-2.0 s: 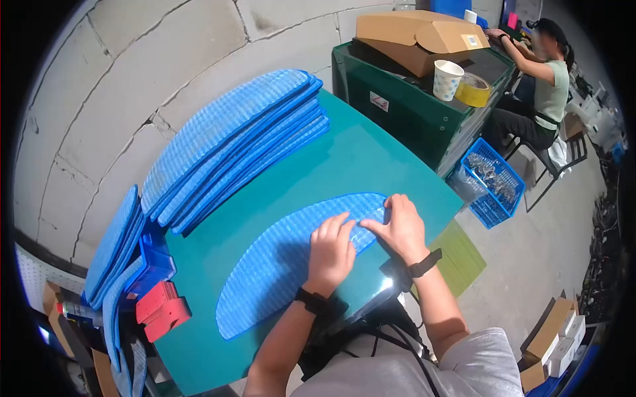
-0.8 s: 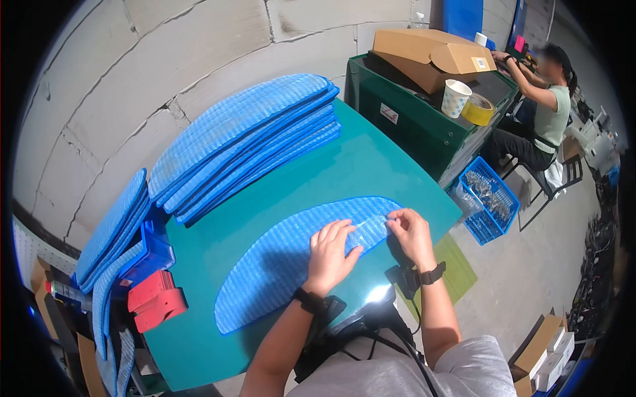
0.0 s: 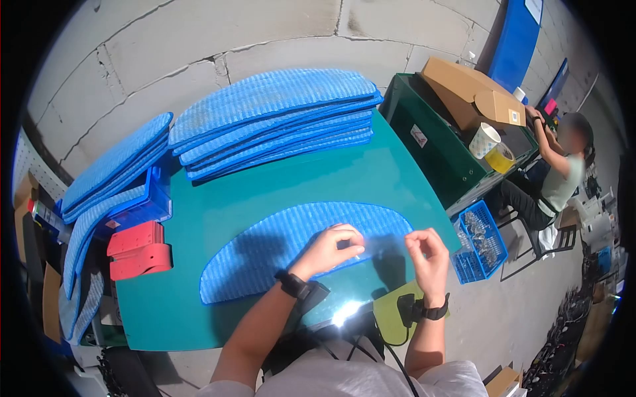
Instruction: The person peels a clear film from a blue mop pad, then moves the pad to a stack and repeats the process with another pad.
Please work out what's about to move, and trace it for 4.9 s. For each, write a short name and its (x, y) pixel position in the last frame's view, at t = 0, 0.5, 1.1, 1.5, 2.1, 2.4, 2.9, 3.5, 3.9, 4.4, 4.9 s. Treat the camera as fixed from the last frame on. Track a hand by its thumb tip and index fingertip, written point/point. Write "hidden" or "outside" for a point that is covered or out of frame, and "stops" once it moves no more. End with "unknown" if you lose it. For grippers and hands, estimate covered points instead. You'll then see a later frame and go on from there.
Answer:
clear adhesive film strip: (384, 246) (361, 227) (359, 227) (362, 226) (363, 228) (364, 228) (360, 240) (335, 228) (312, 232) stops
left hand: (362, 250)/(358, 250) (346, 236)/(339, 235) (342, 237)/(338, 226) (337, 237)/(334, 227) (347, 240)/(341, 223) (351, 245)/(341, 223) (351, 245)/(342, 221) (310, 232)/(312, 241) (289, 234)/(283, 244) (290, 242)/(289, 232) (297, 241)/(297, 225)
right hand: (406, 241)/(406, 239) (381, 217)/(383, 214) (376, 216)/(386, 210) (385, 209)/(388, 207) (383, 215)/(388, 211) (385, 213)/(388, 212) (376, 249)/(380, 246) (367, 212)/(369, 211) (335, 220)/(331, 220) (328, 225)/(330, 219) (323, 232)/(330, 220)

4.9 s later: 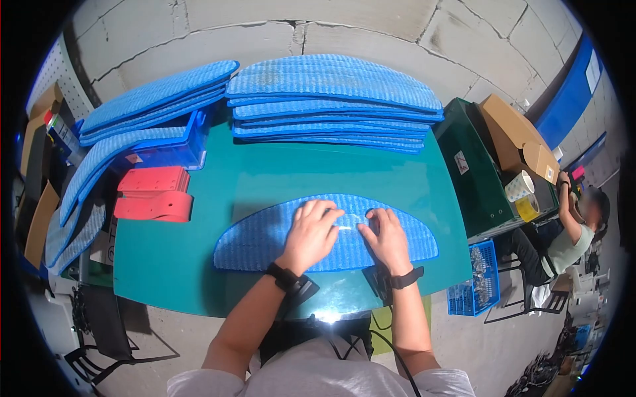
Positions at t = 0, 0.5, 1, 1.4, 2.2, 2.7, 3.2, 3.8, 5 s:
clear adhesive film strip: (350, 222) (351, 224) (348, 224) (343, 231) (343, 238) (344, 239) (340, 238) (341, 239) (315, 225)
left hand: (335, 229)/(341, 214) (340, 238)/(340, 216) (341, 240)/(336, 213) (337, 237)/(333, 220) (325, 245)/(312, 249) (331, 254)/(329, 242) (317, 255)/(309, 244) (324, 257)/(324, 236) (289, 224)/(284, 224)
right hand: (361, 227)/(370, 218) (367, 227)/(374, 215) (364, 230)/(367, 217) (360, 240)/(360, 232) (369, 237)/(369, 234) (353, 245)/(368, 235) (368, 242)/(370, 232) (367, 237)/(370, 233) (347, 216)/(352, 211)

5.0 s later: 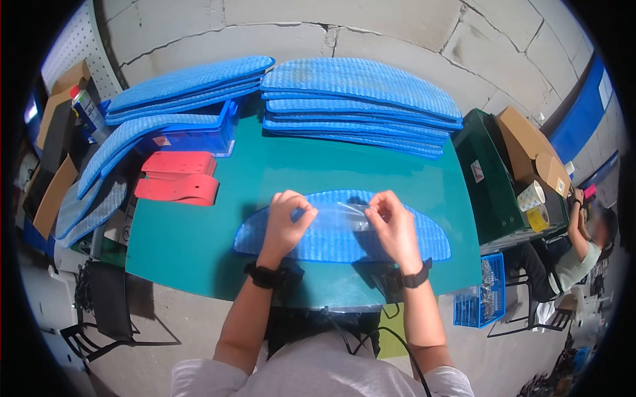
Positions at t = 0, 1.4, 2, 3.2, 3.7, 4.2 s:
clear adhesive film strip: (340, 215) (317, 211) (316, 212) (313, 224) stops
left hand: (315, 213)/(309, 213) (297, 222)/(293, 208) (289, 222)/(291, 206) (286, 216)/(283, 214) (288, 222)/(285, 217) (294, 235)/(293, 223)
right hand: (370, 209)/(376, 205) (339, 218)/(343, 206) (342, 217)/(342, 205) (342, 224)/(340, 219) (336, 231)/(333, 226) (328, 238)/(328, 223)

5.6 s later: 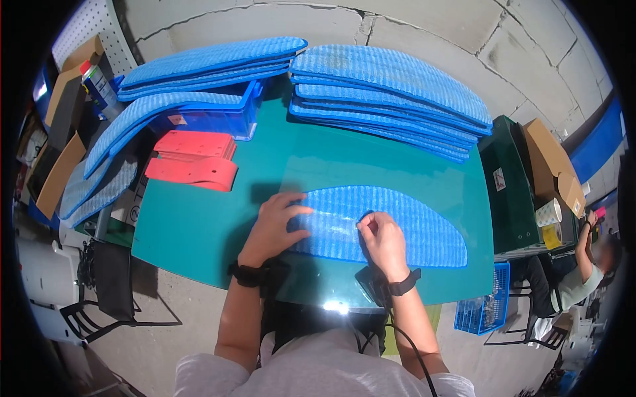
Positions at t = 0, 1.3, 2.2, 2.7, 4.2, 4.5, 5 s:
clear adhesive film strip: (331, 225) (287, 230) (291, 235) (289, 237) (287, 236) stops
left hand: (305, 235)/(310, 212) (264, 226)/(259, 224) (278, 239)/(275, 225) (269, 246)/(269, 223) (254, 232)/(251, 221) (261, 241)/(258, 222) (262, 242)/(257, 218)
right hand: (360, 227)/(366, 226) (319, 230)/(315, 227) (310, 242)/(313, 231) (317, 251)/(315, 231) (316, 251)/(317, 229) (319, 237)/(322, 227) (313, 245)/(316, 243)

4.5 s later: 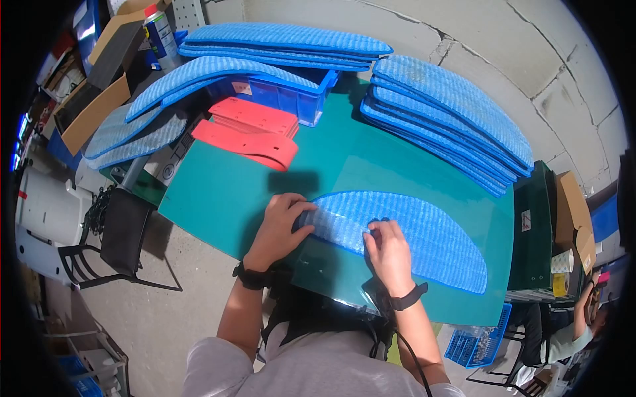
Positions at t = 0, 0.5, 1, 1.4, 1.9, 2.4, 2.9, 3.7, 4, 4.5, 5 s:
clear adhesive film strip: (337, 228) (335, 231) (318, 244) (328, 248) (408, 261) (438, 250) (439, 249) (437, 249) (434, 248) (435, 250) (438, 257)
left hand: (309, 229)/(312, 209) (310, 229)/(312, 205) (310, 230)/(311, 221) (308, 238)/(309, 228) (372, 259)/(372, 255) (419, 243)/(425, 231) (418, 243)/(423, 239) (413, 254)/(421, 239) (411, 252)/(419, 234) (419, 248)/(426, 232) (418, 247)/(424, 237)
right hand: (367, 236)/(372, 228) (362, 243)/(367, 242) (325, 270)/(328, 263) (350, 266)/(353, 261) (434, 259)/(436, 253) (461, 251)/(464, 249) (460, 252)/(460, 250) (454, 260)/(461, 250) (455, 254)/(460, 250) (454, 258)/(459, 259) (462, 262)/(466, 263)

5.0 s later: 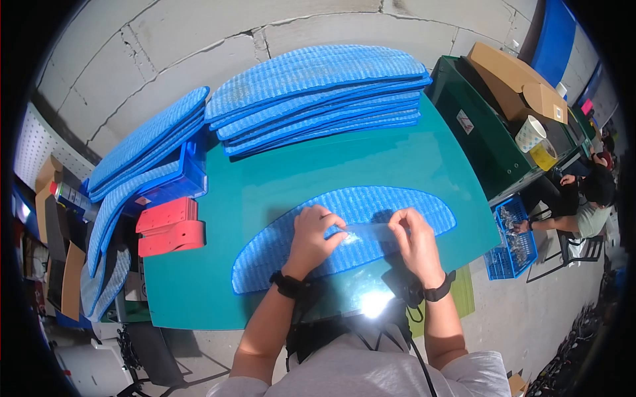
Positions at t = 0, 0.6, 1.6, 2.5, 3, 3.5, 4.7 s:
clear adhesive film strip: (365, 235) (378, 244) (366, 250) (372, 245) (370, 249) (378, 252) (346, 192)
left hand: (343, 236)/(341, 224) (358, 250)/(358, 235) (359, 260)/(354, 247) (350, 265)/(345, 241) (353, 263)/(350, 237) (353, 255)/(348, 247) (330, 200)/(322, 196)
right hand: (391, 226)/(395, 224) (406, 228)/(406, 224) (377, 251)/(375, 239) (403, 232)/(406, 226) (403, 246)/(408, 243) (406, 242)/(409, 240) (371, 178)/(365, 176)

